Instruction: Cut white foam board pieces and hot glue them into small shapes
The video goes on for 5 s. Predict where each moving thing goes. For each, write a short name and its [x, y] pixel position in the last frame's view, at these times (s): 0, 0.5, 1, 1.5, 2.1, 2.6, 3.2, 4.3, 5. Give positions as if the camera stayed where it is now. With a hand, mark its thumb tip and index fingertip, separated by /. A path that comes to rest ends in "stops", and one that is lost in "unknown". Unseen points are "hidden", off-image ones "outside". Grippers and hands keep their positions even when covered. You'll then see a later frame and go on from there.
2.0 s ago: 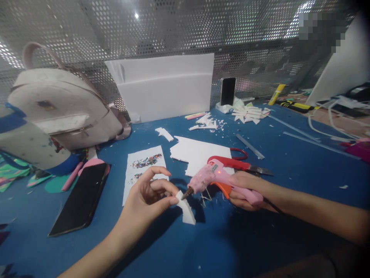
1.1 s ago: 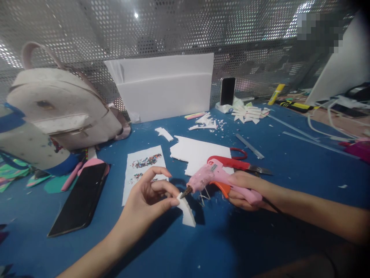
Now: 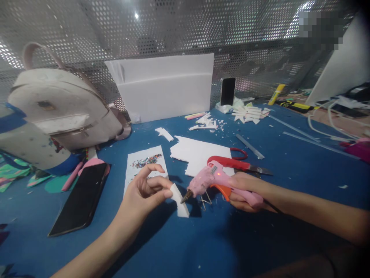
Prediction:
pink hot glue gun: [217, 179] [216, 179] [216, 177] [217, 176] [216, 177] [228, 159] [228, 153] [219, 193] [216, 205]
notched white foam piece: [180, 201] [182, 203] [179, 199] [180, 199] [180, 200] [167, 173] [166, 173] [173, 180] [176, 184]
left hand: [175, 189]/[162, 173] [177, 191]/[164, 175] [174, 188]/[160, 173] [176, 188]/[160, 173] [175, 189]/[162, 174] [166, 176]/[160, 167] [166, 178]/[162, 167] [178, 188]/[163, 193] [180, 191]/[165, 195]
right hand: [225, 180]/[241, 201] [227, 179]/[241, 199] [227, 180]/[242, 199] [227, 176]/[242, 197] [225, 178]/[240, 198] [237, 160]/[249, 181] [235, 155]/[246, 175] [235, 203]/[242, 205] [239, 218]/[235, 207]

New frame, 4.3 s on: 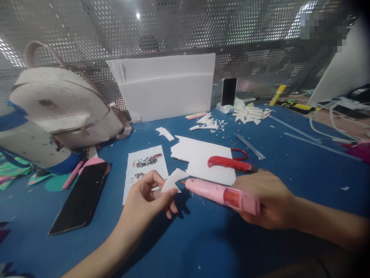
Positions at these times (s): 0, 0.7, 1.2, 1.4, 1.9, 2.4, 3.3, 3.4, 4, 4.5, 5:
pink hot glue gun: [220, 194] [217, 206] [216, 206] [216, 207] stops
right hand: [236, 203]/[243, 206] [240, 219]/[236, 208] [237, 222]/[237, 209] [236, 219]/[237, 209] [238, 221]/[238, 209] [243, 219]/[237, 208] [238, 218]/[239, 212] [238, 217]/[239, 212] [239, 218]/[240, 212] [241, 224]/[241, 212] [239, 224]/[240, 212]

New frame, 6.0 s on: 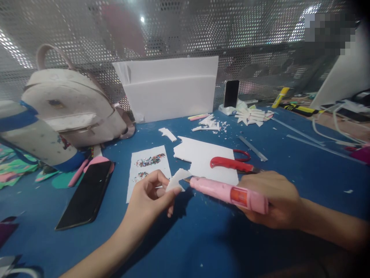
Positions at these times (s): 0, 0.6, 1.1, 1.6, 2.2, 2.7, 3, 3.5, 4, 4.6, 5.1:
pink hot glue gun: [225, 192] [224, 193] [234, 159] [258, 117] [266, 131] stops
notched white foam piece: [177, 179] [178, 181] [172, 171] [177, 177] [186, 189] [187, 198] [187, 203] [193, 213] [207, 201] stops
small triangular piece with a dot: hidden hidden hidden hidden hidden hidden [128, 238] [138, 229] [151, 221] [164, 212] [162, 214]
left hand: [183, 187]/[167, 192] [183, 188]/[168, 194] [175, 178]/[165, 176] [175, 184]/[176, 175] [182, 197]/[188, 182] [189, 209]/[185, 197] [146, 227]/[157, 194] [136, 238]/[148, 224] unknown
right hand: [243, 199]/[251, 205] [241, 200]/[252, 205] [245, 172]/[259, 179] [263, 128]/[271, 136] [269, 143]/[282, 150] [276, 165]/[274, 163] [194, 225]/[192, 190] [202, 222]/[191, 207] [219, 204]/[195, 196] [219, 206]/[198, 189] [233, 168]/[234, 163]

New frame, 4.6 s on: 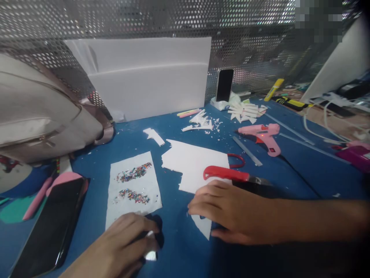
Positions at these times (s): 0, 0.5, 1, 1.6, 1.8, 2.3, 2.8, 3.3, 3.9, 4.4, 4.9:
red utility knife: [231, 175] [226, 175] [238, 166] [256, 196] [257, 199] [260, 218] [285, 234] [262, 237] [263, 207] [239, 187] [217, 175]
jagged white foam board sheet: [195, 164] [195, 164] [197, 163] [201, 130] [194, 107] [173, 93] [169, 100] stops
white foam strip scrap: [154, 136] [154, 136] [154, 136] [154, 136] [154, 136] [154, 136] [154, 136] [160, 138] [153, 119] [149, 144] [174, 252]
left hand: [140, 250]/[160, 253] [169, 179]/[165, 154] [170, 149]/[169, 143] [170, 122]/[170, 121] [163, 104]/[162, 104] [157, 87]/[155, 86] unknown
right hand: [215, 235]/[190, 215] [229, 183]/[228, 174] [241, 177]/[235, 165] [270, 213]/[246, 196] [271, 217]/[246, 199] [280, 241]/[250, 216] [303, 255]/[273, 228] [285, 265]/[248, 230] [273, 230]/[246, 203] [237, 199]/[231, 183] [224, 183]/[226, 178]

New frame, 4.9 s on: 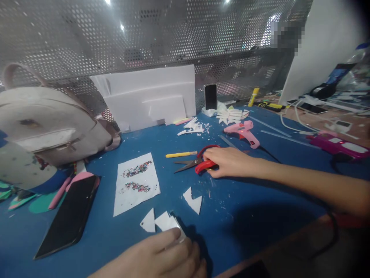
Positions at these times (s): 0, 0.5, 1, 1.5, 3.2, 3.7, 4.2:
notched white foam piece: [193, 201] [193, 203] [193, 168] [184, 177] stops
red utility knife: [206, 165] [198, 202] [200, 159] [243, 147] [239, 211] [236, 188] [230, 197]
white foam strip scrap: [169, 225] [185, 227] [187, 230] [191, 226] [181, 203] [181, 203] [181, 196]
left hand: [195, 267]/[207, 263] [162, 228]/[161, 233] [170, 220]/[182, 202] [172, 221]/[178, 205] unknown
right hand: [211, 170]/[212, 165] [204, 226]/[190, 197] [198, 168]/[193, 158] [216, 153]/[211, 165] [212, 217]/[204, 207] [210, 193]/[204, 195] [218, 200]/[206, 202]

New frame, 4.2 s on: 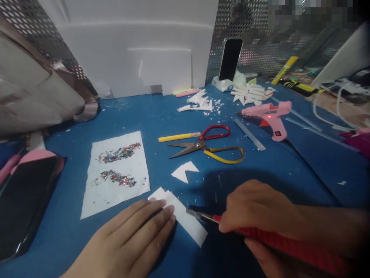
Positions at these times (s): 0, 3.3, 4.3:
red utility knife: [275, 239] outside outside
white foam strip scrap: [182, 214] [184, 216] [200, 242]
left hand: [156, 246]/[176, 221] [152, 233]/[175, 220] [196, 247]/[206, 240]
right hand: [244, 231]/[225, 234] outside [295, 255]/[277, 248]

